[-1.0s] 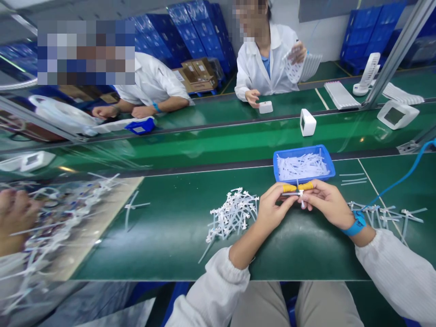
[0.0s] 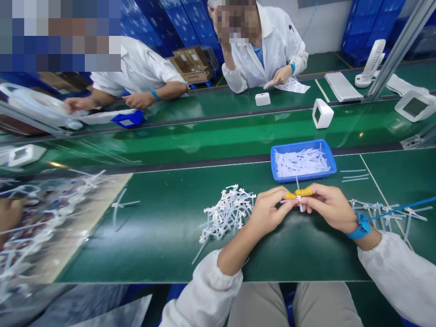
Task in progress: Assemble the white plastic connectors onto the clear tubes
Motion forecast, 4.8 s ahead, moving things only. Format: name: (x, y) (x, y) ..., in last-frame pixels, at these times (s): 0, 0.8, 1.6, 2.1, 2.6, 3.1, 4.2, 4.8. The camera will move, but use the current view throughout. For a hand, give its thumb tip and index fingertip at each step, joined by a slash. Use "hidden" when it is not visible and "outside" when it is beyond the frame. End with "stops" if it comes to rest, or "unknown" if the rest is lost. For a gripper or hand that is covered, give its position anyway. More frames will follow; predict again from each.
white connector with clear tubes: (299, 199) (299, 194) (298, 194) (299, 192) (311, 189) (348, 189) hidden hidden
white connector with clear tubes: hidden hidden hidden hidden hidden hidden (256, 195) (259, 181)
left hand: (298, 201)/(295, 206) (295, 197)/(295, 197) (297, 196)/(296, 198) (296, 194)/(298, 198) (297, 195)/(297, 183) (300, 201)/(304, 198) (198, 161)/(203, 157) (260, 171)/(262, 161)
right hand: (298, 199)/(300, 204) (300, 191)/(299, 196) (299, 194)/(299, 196) (299, 195)/(296, 193) (310, 189)/(309, 188) (350, 185)/(345, 186) (263, 199)/(248, 195) (279, 188)/(261, 181)

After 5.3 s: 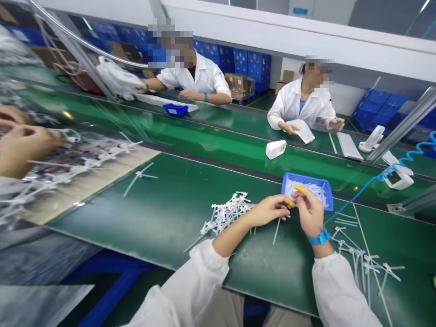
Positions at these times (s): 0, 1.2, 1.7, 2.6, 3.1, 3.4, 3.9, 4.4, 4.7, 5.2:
white connector with clear tubes: (281, 210) (294, 231) (291, 224) stops
left hand: (292, 215)/(294, 208) (291, 232)/(301, 231) (290, 226)/(292, 224) (291, 229)/(292, 223) (290, 229)/(290, 223) (289, 228)/(291, 223) (290, 227)/(292, 221) (289, 228)/(292, 222) (290, 228)/(291, 221) (290, 229)/(294, 218)
right hand: (299, 197)/(292, 190) (286, 199)/(284, 195) (305, 191)/(295, 185) (294, 221)/(293, 217) (294, 221)/(293, 222) (296, 220)/(295, 222) (294, 222)/(292, 223) (294, 224)/(293, 224) (293, 223)/(293, 218) (293, 225)/(291, 223)

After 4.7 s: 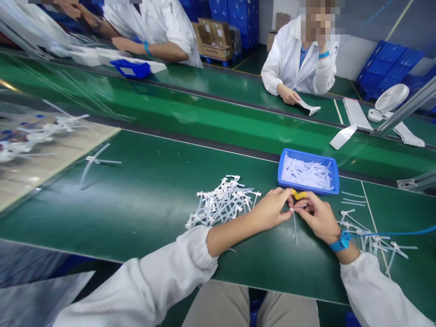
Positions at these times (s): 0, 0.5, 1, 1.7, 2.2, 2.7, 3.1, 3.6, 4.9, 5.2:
left hand: (292, 211)/(293, 204) (291, 211)/(296, 200) (292, 212)/(298, 200) (292, 211)/(297, 199) (293, 211)/(297, 201) (292, 212)/(293, 206) (294, 209)/(296, 208) (300, 210)/(296, 209) stops
right hand: (296, 207)/(295, 200) (296, 208)/(293, 206) (297, 208)/(294, 210) (296, 208)/(295, 215) (295, 208)/(294, 213) (296, 210)/(295, 215) (311, 198)/(306, 197) (308, 204)/(302, 197) (301, 210)/(299, 205) (303, 211)/(299, 211)

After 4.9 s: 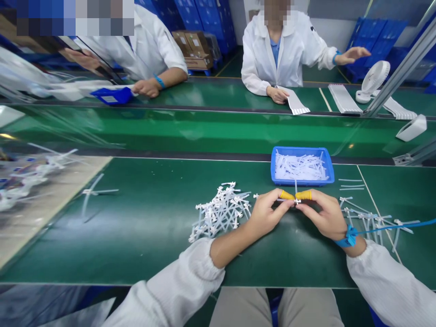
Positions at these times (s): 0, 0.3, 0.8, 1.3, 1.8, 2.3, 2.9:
white connector with clear tubes: (297, 202) (297, 205) (296, 205) (296, 201) (296, 203) (299, 200) (382, 221)
left hand: (293, 200)/(292, 204) (295, 202)/(293, 207) (291, 202)/(291, 206) (291, 201)/(292, 203) (290, 204)/(296, 205) (292, 204)/(297, 201) (300, 212)/(304, 210)
right hand: (298, 205)/(295, 201) (300, 206)/(296, 206) (297, 207)/(294, 211) (296, 205)/(298, 199) (294, 206)/(295, 206) (297, 205)/(293, 200) (399, 219)/(383, 217)

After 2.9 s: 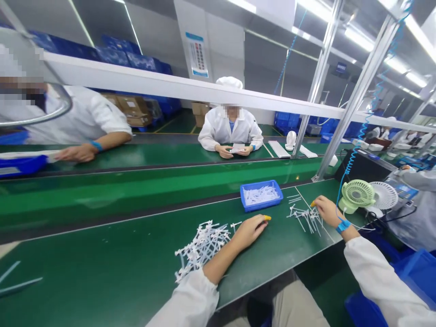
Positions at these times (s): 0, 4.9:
right hand: (316, 206)/(311, 209) (252, 205)/(247, 202)

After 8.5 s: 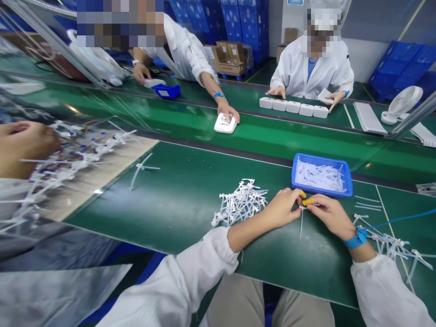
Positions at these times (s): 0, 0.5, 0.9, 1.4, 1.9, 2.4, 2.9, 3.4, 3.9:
right hand: (307, 205)/(302, 206) (306, 206)/(304, 198) (305, 208)/(304, 198) (306, 209)/(302, 192) (304, 209)/(302, 192) (305, 207)/(302, 191) (305, 209)/(300, 189) (305, 207)/(299, 197) (308, 207)/(301, 191)

